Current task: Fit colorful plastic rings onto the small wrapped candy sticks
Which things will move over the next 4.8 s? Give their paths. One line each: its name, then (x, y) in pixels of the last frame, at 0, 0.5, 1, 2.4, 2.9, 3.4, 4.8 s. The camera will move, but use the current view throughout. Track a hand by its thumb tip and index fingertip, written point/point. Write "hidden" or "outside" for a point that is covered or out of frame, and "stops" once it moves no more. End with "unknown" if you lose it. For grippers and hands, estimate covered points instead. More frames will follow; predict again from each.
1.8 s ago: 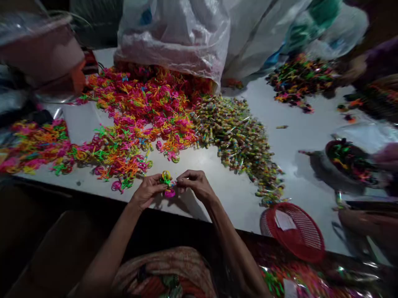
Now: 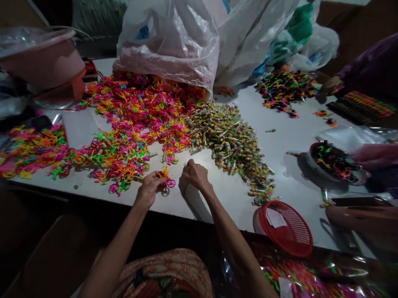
wrapped candy stick: (186, 169) (174, 177) (173, 179) hidden hidden hidden hidden
green plastic toy with pink ring: hidden hidden hidden (169, 159) (162, 165) (120, 150) hidden
left hand: (169, 178)/(164, 174) (169, 180)/(164, 174) (169, 182)/(164, 176) (170, 158)/(170, 152) (167, 167)/(164, 159) (126, 149)/(125, 143) unknown
right hand: (188, 173)/(186, 167) (173, 174)/(176, 175) (173, 175)/(176, 176) (198, 155)/(194, 153) (198, 160)/(193, 157) (196, 166)/(197, 167) (196, 172)/(195, 168)

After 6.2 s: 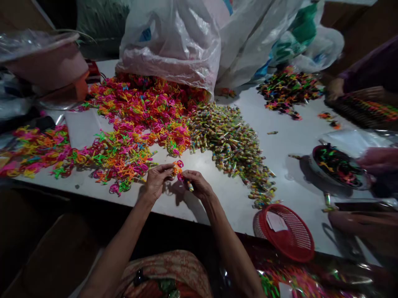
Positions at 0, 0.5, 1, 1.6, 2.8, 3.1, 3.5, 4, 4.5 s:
wrapped candy stick: (190, 185) (181, 185) (160, 174) (185, 185) (173, 196) hidden hidden hidden hidden
orange plastic toy with two pink rings: (178, 171) (173, 170) (148, 165) (168, 167) (161, 179) (161, 174) (157, 175) (168, 169) (160, 170)
left hand: (175, 169)/(173, 165) (169, 176)/(179, 172) (143, 156)/(144, 155) (165, 170)/(165, 163) (159, 179)/(162, 175) (156, 180)/(157, 173) (154, 179)/(154, 176) (127, 167)/(127, 163) (145, 172)/(145, 167)
right hand: (181, 174)/(182, 177) (172, 175)/(178, 177) (160, 164)/(163, 167) (177, 172)/(179, 174) (163, 176)/(168, 185) (160, 175)/(165, 180) (156, 175)/(162, 182) (166, 170)/(170, 177) (157, 173)/(163, 177)

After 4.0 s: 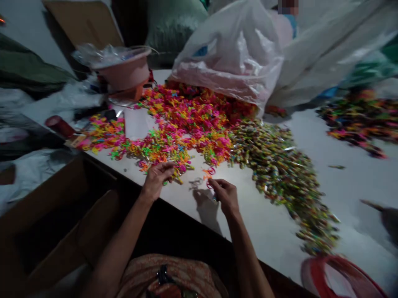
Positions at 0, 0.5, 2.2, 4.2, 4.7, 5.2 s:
orange plastic toy with two pink rings: (208, 175) (201, 174) (190, 181) hidden hidden hidden
left hand: (174, 164)/(172, 160) (187, 172)/(186, 167) (192, 177)/(188, 172) unknown
right hand: (207, 176)/(208, 183) (201, 177)/(201, 181) (199, 184)/(197, 178) (216, 188)/(213, 181) (221, 186)/(218, 181) (245, 164)/(242, 159)

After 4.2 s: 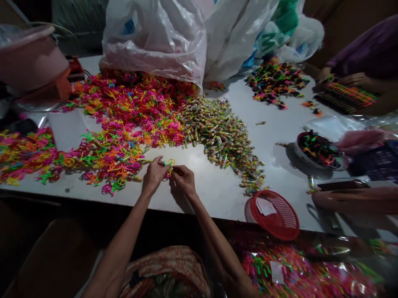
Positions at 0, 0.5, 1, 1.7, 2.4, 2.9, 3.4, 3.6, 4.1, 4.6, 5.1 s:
green plastic toy with lime and pink rings: (167, 166) (163, 167) (160, 172) (165, 175) (158, 180) hidden hidden hidden hidden hidden hidden
yellow plastic ring toy: hidden (172, 178) (172, 178) (172, 178) (172, 178) (172, 178) (175, 180) (170, 182) (165, 170) (169, 185) (161, 187)
wrapped candy stick: hidden hidden hidden (173, 175) (165, 179) hidden hidden hidden hidden hidden hidden
wrapped candy stick: hidden hidden hidden hidden hidden (211, 157) (198, 162) (185, 176) (184, 173) (172, 180) (166, 183)
right hand: (175, 173)/(172, 168) (179, 170)/(177, 166) (196, 143)/(194, 139) (173, 172)/(177, 171) (164, 178)/(168, 178) (205, 160)/(204, 156) (196, 163)/(195, 164) (184, 175)/(183, 176) (181, 172)/(182, 173) (173, 177)/(173, 180) (167, 181)/(167, 182)

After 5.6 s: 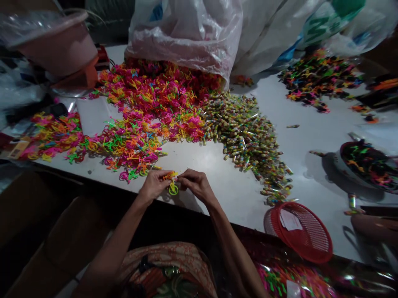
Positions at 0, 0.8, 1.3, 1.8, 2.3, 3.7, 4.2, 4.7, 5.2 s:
orange plastic toy with pink and yellow rings: hidden hidden (175, 136) (183, 174) (183, 177) hidden hidden hidden hidden
wrapped candy stick: hidden hidden (222, 153) (199, 166) (189, 177) hidden hidden hidden hidden
yellow plastic toy with red and yellow rings: hidden hidden hidden hidden hidden hidden (186, 157) (182, 177) (182, 179)
wrapped candy stick: hidden hidden hidden hidden hidden (217, 147) (202, 160) (189, 175) (189, 177)
left hand: (175, 182)/(176, 174) (160, 135)/(167, 133) (178, 140)/(181, 136) (186, 174)/(183, 166) (185, 178)/(183, 170) (176, 136)/(178, 136) (184, 159)/(184, 157) (185, 179)/(184, 172) (183, 180)/(184, 172)
right hand: (178, 180)/(178, 182) (227, 153)/(227, 149) (222, 159)/(219, 159) (197, 168)/(197, 158) (190, 173)/(190, 175) (219, 151)/(218, 150) (207, 157)/(203, 158) (193, 172)/(191, 175) (192, 174)/(190, 174)

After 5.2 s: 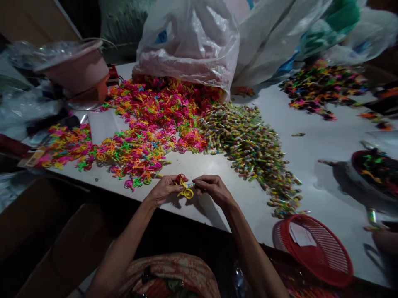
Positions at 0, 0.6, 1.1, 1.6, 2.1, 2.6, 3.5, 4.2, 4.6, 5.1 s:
yellow plastic toy with red and yellow rings: (184, 186) (178, 187) (142, 150) (170, 165) (167, 170) (163, 169) hidden hidden hidden hidden
wrapped candy stick: (191, 185) (183, 188) (181, 178) (178, 168) (172, 172) (168, 169) hidden hidden hidden hidden
orange plastic toy with red rings: hidden hidden hidden hidden hidden hidden (177, 145) (194, 168) (186, 168) (185, 172)
wrapped candy stick: hidden hidden hidden hidden hidden hidden (214, 168) (197, 173) (199, 172) (191, 176)
left hand: (185, 187)/(186, 180) (182, 189)/(182, 182) (150, 153)/(147, 144) (173, 165)/(172, 155) (170, 172)/(169, 163) (165, 169)/(164, 160) (185, 152)/(184, 150) (191, 172)/(185, 170) (187, 175)/(179, 169) (183, 175)/(177, 174)
right hand: (193, 181)/(191, 182) (187, 184)/(186, 185) (188, 169)/(187, 157) (180, 170)/(177, 162) (171, 174)/(169, 171) (168, 176)/(165, 167) (220, 170)/(214, 168) (194, 172)/(198, 172) (194, 171)/(197, 173) (190, 177)/(190, 177)

